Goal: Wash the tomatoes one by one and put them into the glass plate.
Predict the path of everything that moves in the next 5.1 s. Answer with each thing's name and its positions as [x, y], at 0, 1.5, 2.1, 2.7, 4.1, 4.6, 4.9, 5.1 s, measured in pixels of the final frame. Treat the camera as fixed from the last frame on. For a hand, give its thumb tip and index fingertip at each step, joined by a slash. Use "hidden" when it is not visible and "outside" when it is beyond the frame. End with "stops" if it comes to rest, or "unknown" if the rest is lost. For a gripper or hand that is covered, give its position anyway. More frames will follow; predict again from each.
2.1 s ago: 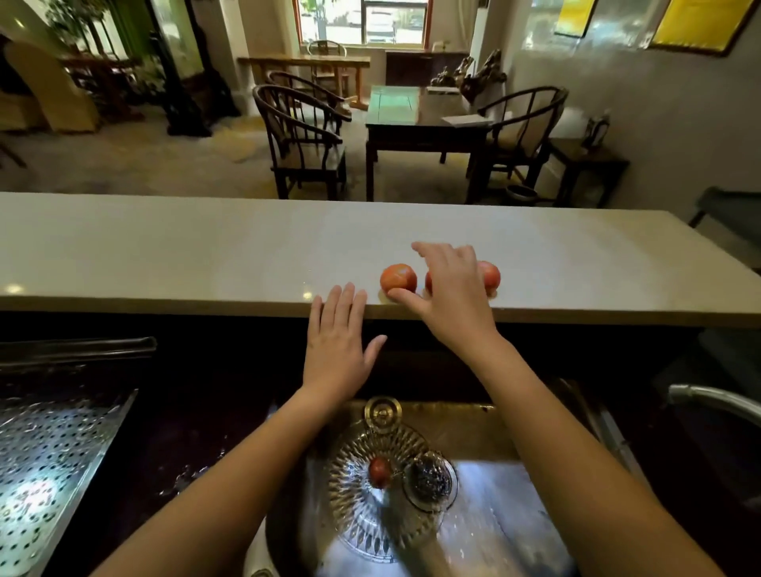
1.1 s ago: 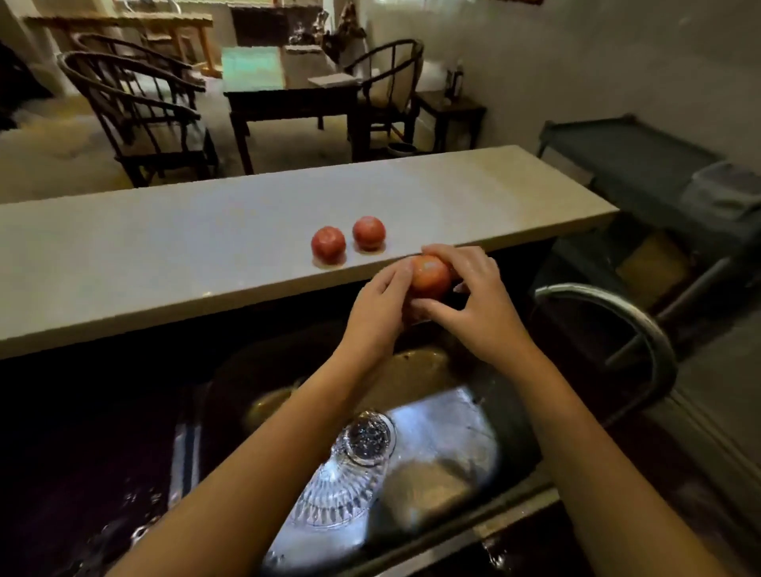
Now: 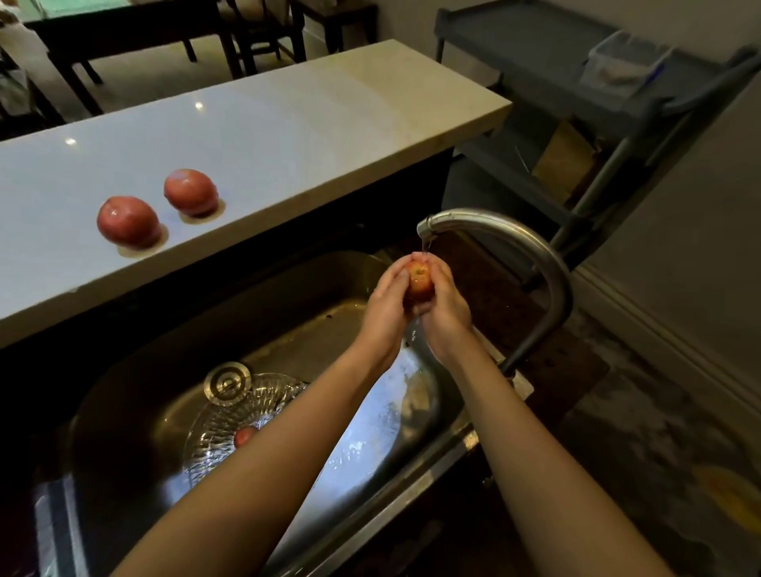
orange-red tomato: [419, 281] [425, 258] [414, 269] [432, 272] [267, 333] [266, 416] [263, 428] [256, 429]
left hand: [409, 272]/[421, 256] [417, 231]/[440, 251] [408, 232]/[433, 255] [424, 257]/[445, 256] [118, 306]/[55, 262] [126, 303]/[58, 267] stops
right hand: [428, 264]/[411, 255] [435, 234]/[418, 233] [411, 244]/[401, 257] [443, 244]/[419, 250] [257, 347]/[274, 310] [267, 427]/[268, 404] [264, 441]/[265, 407] [251, 431]/[257, 397]

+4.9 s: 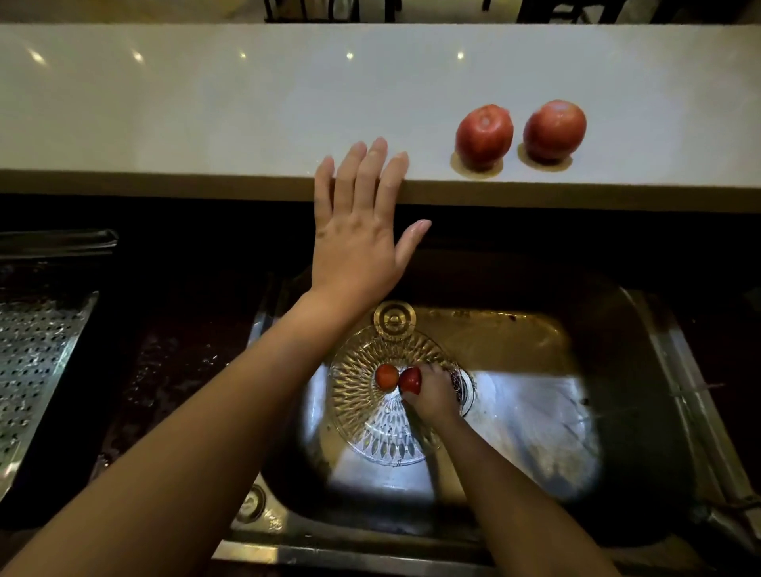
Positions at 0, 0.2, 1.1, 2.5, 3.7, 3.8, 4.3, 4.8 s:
red tomato: [484, 136] [484, 136] [481, 137] [729, 375] hidden hidden [759, 333] hidden
left hand: [422, 215]/[393, 155] [422, 220]/[391, 158] [426, 232]/[395, 150] [720, 349]/[739, 351] outside outside outside outside
right hand: [403, 391]/[417, 362] [402, 377]/[419, 350] [458, 154]/[491, 109] outside/[752, 338] outside outside outside/[755, 308] outside

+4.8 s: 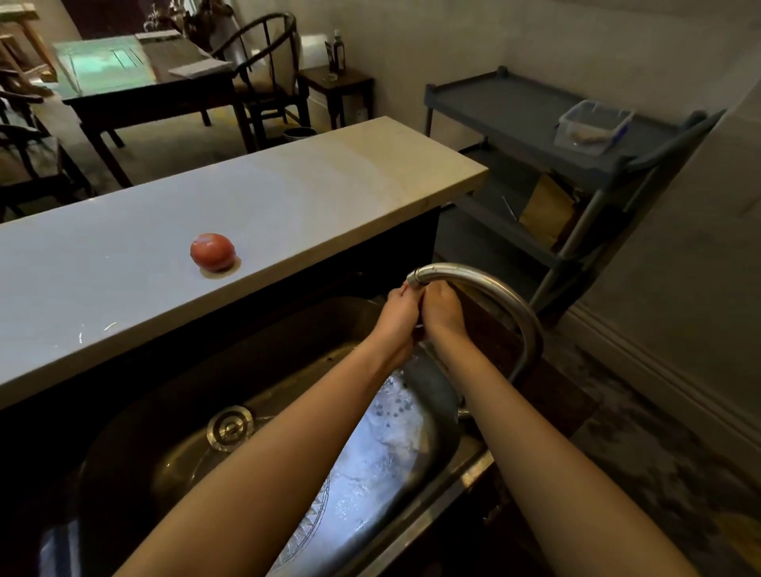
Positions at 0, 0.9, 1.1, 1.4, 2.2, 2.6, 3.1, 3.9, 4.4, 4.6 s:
red tomato: hidden hidden hidden hidden [405, 324] [391, 337] [343, 384] [261, 455] [246, 519] [246, 517]
left hand: [420, 284]/[435, 286] [398, 284]/[422, 297] [421, 296]/[439, 297] [404, 287]/[428, 295] [392, 316]/[395, 301] [387, 327]/[387, 313] [330, 364]/[337, 356] [133, 334]/[99, 297] stops
right hand: [423, 282]/[408, 286] [404, 296]/[395, 302] [426, 291]/[407, 294] [409, 296]/[400, 303] [394, 326]/[410, 302] [387, 337]/[400, 313] [339, 383]/[355, 359] [276, 463]/[280, 437] [255, 514]/[258, 481] [255, 515]/[261, 484]

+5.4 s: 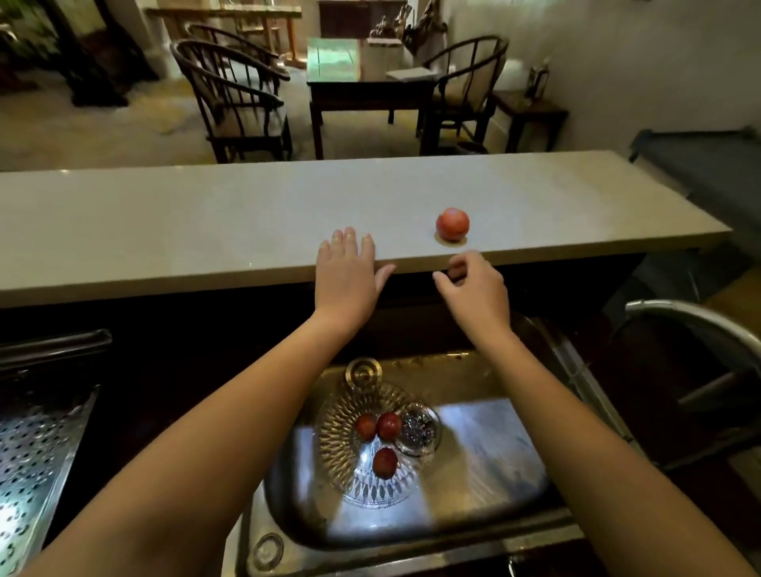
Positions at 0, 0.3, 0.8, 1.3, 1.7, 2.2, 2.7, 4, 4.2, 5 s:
red tomato: [452, 225] [454, 223] [479, 233] [580, 343] [606, 349] [610, 341] hidden hidden hidden [595, 351]
metal faucet handle: [617, 457] [617, 457] [617, 457] [617, 457] [617, 457] [617, 457] hidden hidden hidden [615, 430]
left hand: [388, 264]/[361, 234] [387, 262]/[362, 231] [404, 242]/[399, 218] [566, 329]/[573, 337] [591, 340]/[598, 341] [606, 323]/[610, 332] [605, 311]/[607, 328] [597, 314]/[603, 328] [607, 316]/[626, 334] [597, 332]/[607, 340]
right hand: [435, 271]/[449, 264] [436, 227]/[468, 212] [452, 241]/[473, 213] [557, 353]/[576, 323] [584, 358]/[604, 326] [602, 336]/[610, 315] [618, 320]/[595, 319] [616, 322]/[591, 327] [600, 334]/[600, 315] [616, 434]/[617, 420]

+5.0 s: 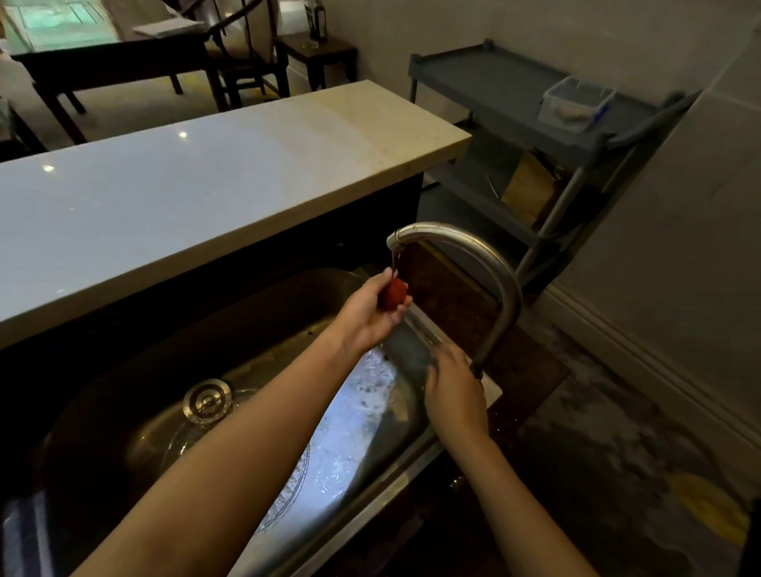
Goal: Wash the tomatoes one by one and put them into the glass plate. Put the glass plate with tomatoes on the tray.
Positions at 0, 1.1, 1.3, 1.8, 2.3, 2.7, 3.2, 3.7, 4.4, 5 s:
orange-red tomato: hidden hidden hidden hidden hidden [253, 442] [253, 442] [253, 442] [245, 391] [220, 368]
red tomato: hidden hidden hidden hidden [263, 482] [263, 482] [263, 482] [263, 482] [260, 426] [230, 414]
red tomato: [394, 292] [395, 301] [397, 307] [378, 345] [322, 394] [222, 462] [218, 475] hidden hidden hidden
small red tomato: hidden hidden hidden hidden [223, 450] [223, 450] [223, 450] [223, 450] [214, 404] [188, 388]
patterned glass plate: [235, 462] [235, 462] [235, 462] [235, 462] [235, 462] [235, 462] [235, 462] [238, 463] [226, 415] [198, 401]
metal faucet handle: [438, 352] [444, 362] [444, 363] [445, 368] [450, 375] stops
left hand: [390, 273]/[399, 277] [382, 284]/[404, 290] [403, 288]/[404, 290] [390, 361]/[375, 327] [334, 410]/[324, 383] [240, 474]/[232, 460] [227, 482]/[211, 466] [265, 444]/[226, 424] [249, 388]/[228, 381] [220, 365]/[210, 356]
right hand: [431, 361]/[431, 346] [443, 369]/[434, 365] [444, 369]/[434, 367] [443, 375]/[436, 363] [373, 380]/[364, 371] [297, 436]/[298, 439] [302, 438]/[313, 424] [294, 425]/[309, 430] [271, 352]/[281, 373] [235, 319]/[257, 331]

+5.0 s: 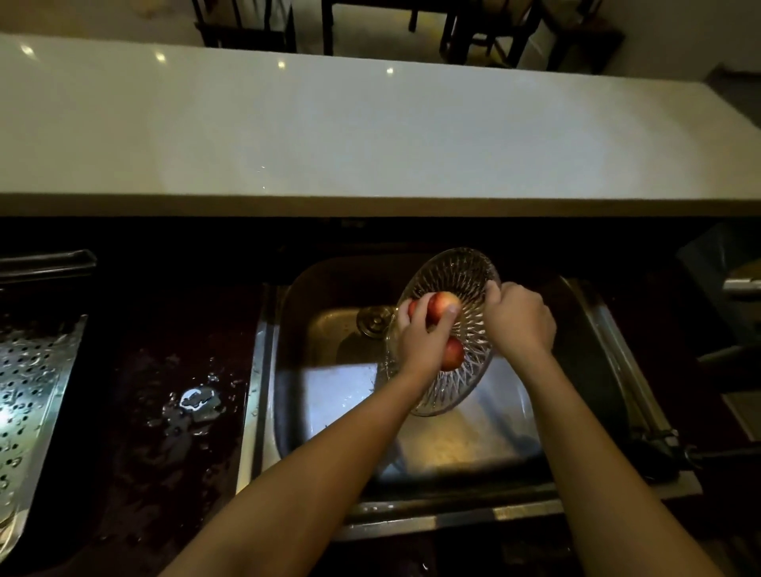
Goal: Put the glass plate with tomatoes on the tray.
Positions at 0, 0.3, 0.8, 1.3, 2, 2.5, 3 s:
orange-red tomato: [444, 308] [439, 313] [404, 314] [170, 357] outside outside outside
red tomato: [449, 353] [443, 362] [402, 378] [167, 447] outside outside hidden
small red tomato: [416, 310] [411, 314] [370, 302] [107, 341] outside outside outside
patterned glass plate: [442, 331] [437, 340] [381, 350] [135, 406] outside outside outside
left hand: [451, 307]/[437, 292] [447, 312]/[432, 294] [418, 323]/[394, 285] [182, 379]/[134, 334] outside outside outside
right hand: [495, 276]/[496, 295] [494, 281]/[495, 299] [469, 321]/[445, 343] [253, 359]/[230, 401] [26, 391]/[21, 405] outside [2, 429]/[45, 419]

